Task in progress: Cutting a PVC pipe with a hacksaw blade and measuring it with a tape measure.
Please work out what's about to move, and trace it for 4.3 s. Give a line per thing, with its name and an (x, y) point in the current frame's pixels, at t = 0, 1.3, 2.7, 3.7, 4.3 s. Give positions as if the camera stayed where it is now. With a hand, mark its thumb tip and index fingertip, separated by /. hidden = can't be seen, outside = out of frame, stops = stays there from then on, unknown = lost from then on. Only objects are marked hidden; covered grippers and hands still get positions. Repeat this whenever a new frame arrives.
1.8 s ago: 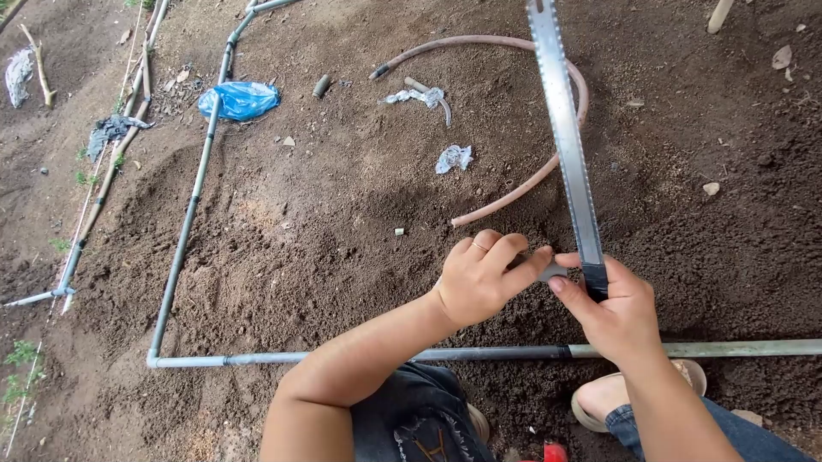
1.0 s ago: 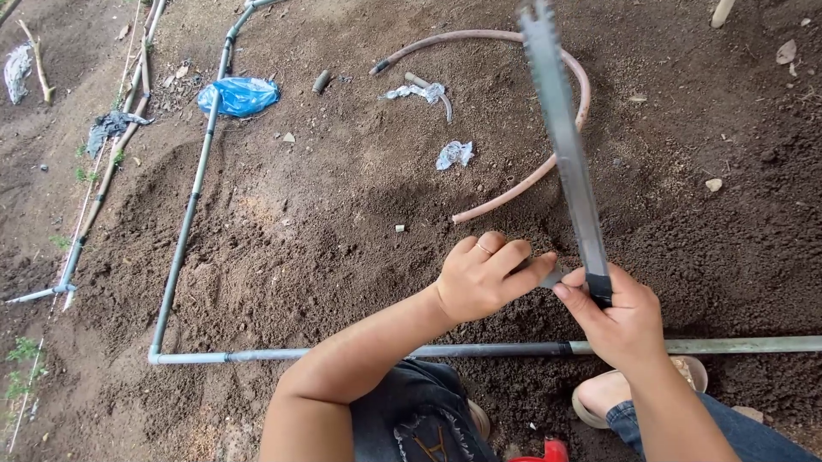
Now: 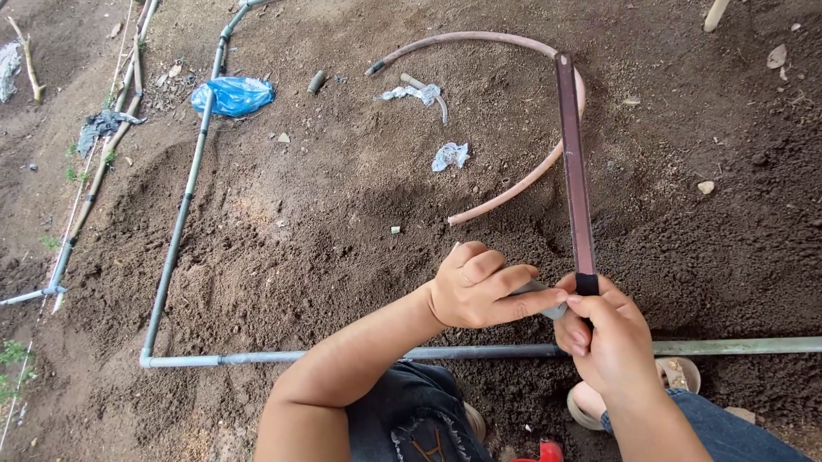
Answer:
hacksaw blade with black taped handle: (575, 180) (582, 191) (513, 220) (499, 229) (498, 208)
short gray PVC pipe piece: (539, 298) (527, 249) (508, 257) (491, 251) (495, 250)
left hand: (540, 277)/(566, 286) (536, 263)/(518, 234) (511, 272)/(490, 261) (480, 260)/(472, 257) (479, 259)/(477, 258)
right hand: (573, 301)/(560, 288) (583, 313)/(562, 311) (542, 312)/(547, 310) (508, 281)/(515, 279) (509, 271)/(514, 278)

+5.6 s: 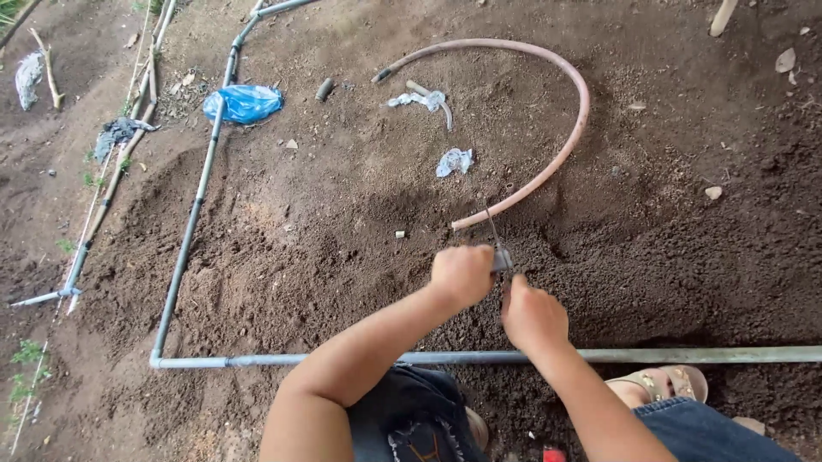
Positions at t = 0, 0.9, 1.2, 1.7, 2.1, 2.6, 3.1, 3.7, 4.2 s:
hacksaw blade with black taped handle: (491, 221) (494, 265) (510, 241) (502, 280) (498, 253) (503, 265) (505, 264) (539, 247) (551, 236)
short gray PVC pipe piece: (498, 261) (478, 246) (513, 259) (478, 240) (485, 236) (463, 221) (462, 226) (456, 251) (458, 250)
left hand: (482, 270)/(483, 269) (469, 259)/(464, 256) (496, 269)/(498, 265) (472, 250)/(464, 247) (476, 249)/(478, 247) (465, 225)/(448, 225) (477, 245)/(464, 244) (479, 253)/(473, 252) (467, 217)/(496, 242)
right hand: (511, 292)/(517, 287) (517, 317)/(523, 327) (528, 301)/(536, 310) (525, 337)/(530, 348) (520, 302)/(526, 312) (539, 333)/(545, 333) (546, 320)/(547, 316) (554, 321)/(543, 313) (553, 325)/(542, 318)

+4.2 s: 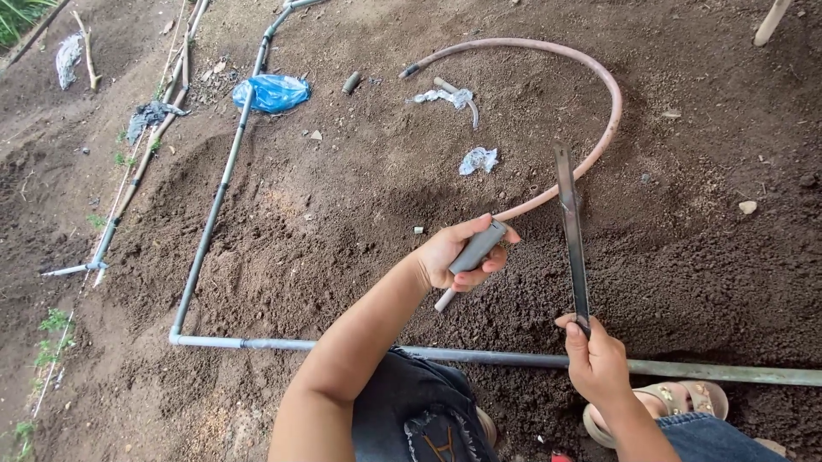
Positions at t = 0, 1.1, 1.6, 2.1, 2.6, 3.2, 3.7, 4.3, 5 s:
hacksaw blade with black taped handle: (573, 239) (566, 232) (566, 231) (565, 232) (563, 229) (558, 229) (531, 241) (519, 229) (515, 233)
short gray PVC pipe piece: (478, 248) (494, 260) (494, 258) (508, 262) (511, 263) (524, 257) (517, 256) (518, 266) (512, 247)
left hand: (489, 214)/(517, 241) (507, 229)/(538, 240) (515, 244)/(528, 234) (518, 233)/(542, 245) (525, 244)/(543, 250) (533, 269)/(530, 256) (533, 287)/(524, 249) (514, 278)/(506, 273) (500, 263)/(503, 258)
right hand: (570, 330)/(559, 322) (565, 329)/(553, 324) (568, 326)/(555, 322) (568, 326)/(557, 321) (569, 325)/(558, 320) (566, 324)/(557, 320) (563, 325)/(561, 317) (535, 290)/(541, 299) (528, 288)/(537, 296)

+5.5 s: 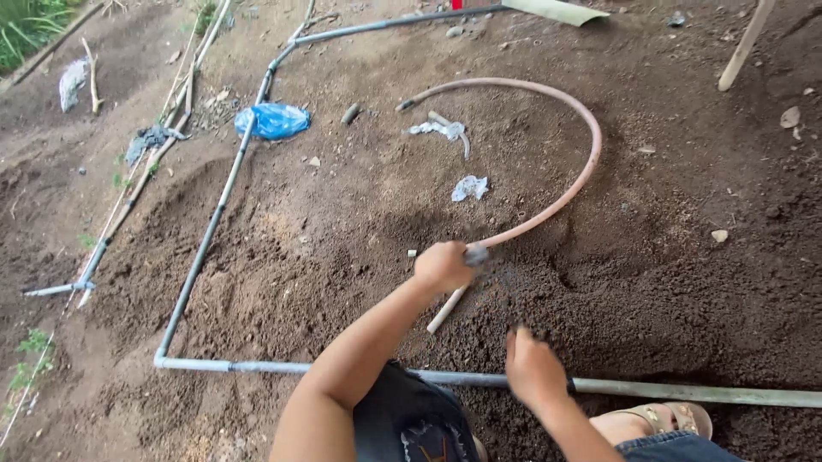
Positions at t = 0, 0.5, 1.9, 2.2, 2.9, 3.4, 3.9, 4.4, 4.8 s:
hacksaw blade with black taped handle: (498, 289) (498, 265) (503, 268) (505, 268) (504, 279) (497, 263) (511, 246) (508, 234) (509, 246)
short gray PVC pipe piece: (473, 258) (496, 297) (507, 314) (509, 314) (480, 261) (484, 261) (513, 283) (517, 277) (516, 285)
left hand: (483, 263)/(460, 275) (490, 314)/(476, 306) (520, 338)/(493, 334) (512, 336)/(495, 332) (474, 272)/(468, 281) (469, 277)/(467, 277) (489, 291)/(495, 295) (493, 291)/(500, 290) (494, 293)/(494, 297)
right hand: (510, 335)/(514, 339) (502, 323)/(505, 339) (527, 338)/(532, 350) (526, 335)/(532, 351) (521, 333)/(525, 348) (516, 310)/(522, 325) (524, 305)/(528, 328) (529, 297)/(531, 319) (523, 301)/(526, 325)

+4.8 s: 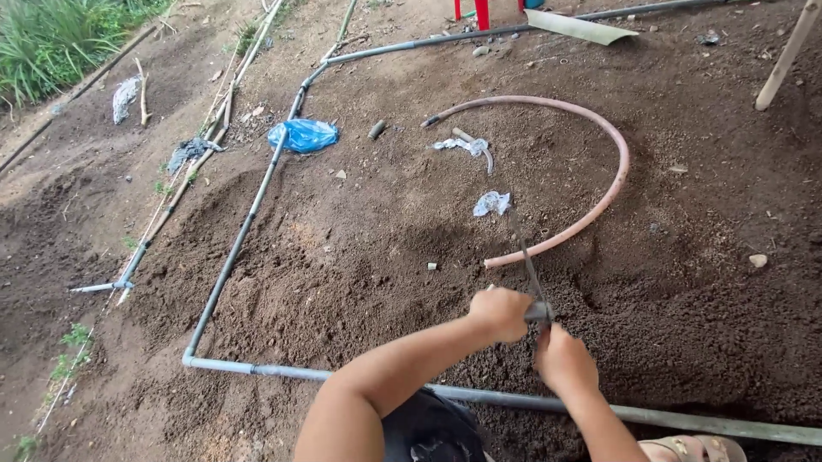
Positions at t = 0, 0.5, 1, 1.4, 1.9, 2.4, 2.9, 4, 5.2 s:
hacksaw blade with black taped handle: (530, 272) (524, 289) (521, 304) (523, 315) (530, 281) (530, 282) (532, 290) (536, 295) (529, 285)
short gray PVC pipe piece: (536, 312) (512, 280) (507, 290) (497, 280) (529, 311) stops
left hand: (513, 318)/(513, 323) (513, 282)/(516, 282) (491, 301)/(490, 308) (492, 286)/(493, 288) (529, 326)/(509, 320) (535, 326)/(510, 320) (536, 329)/(510, 322) (543, 329)/(512, 325) (547, 313)/(510, 328)
right hand: (542, 329)/(543, 353) (539, 344)/(540, 363) (537, 368)/(538, 387) (542, 381)/(547, 392) (548, 364)/(551, 377) (550, 361)/(553, 383) (544, 362)/(556, 381) (547, 363)/(553, 376) (548, 361)/(551, 372)

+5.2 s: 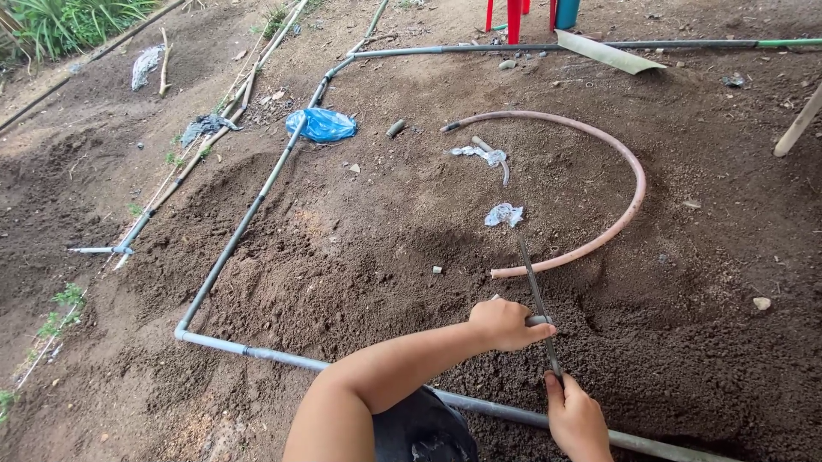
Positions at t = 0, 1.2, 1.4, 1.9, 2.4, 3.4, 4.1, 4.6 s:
hacksaw blade with black taped handle: (538, 300) (530, 282) (524, 298) (521, 283) (547, 297) (550, 318) (514, 287) (478, 253)
short gray PVC pipe piece: (536, 322) (533, 311) (524, 307) (526, 308) (513, 280) hidden (466, 362) (468, 334)
left hand: (555, 330)/(515, 340) (549, 322)/(516, 323) (537, 320)/(497, 327) (540, 318)/(501, 325) (528, 294)/(501, 291) (410, 368)/(409, 366) (460, 353)/(449, 358) (467, 344)/(456, 300)
right hand: (549, 379)/(550, 390) (538, 347)/(536, 363) (535, 357)/(535, 381) (532, 349)/(531, 366) (560, 374)/(553, 382) (565, 388)/(557, 398) (512, 361)/(520, 363) (466, 358)/(476, 334)

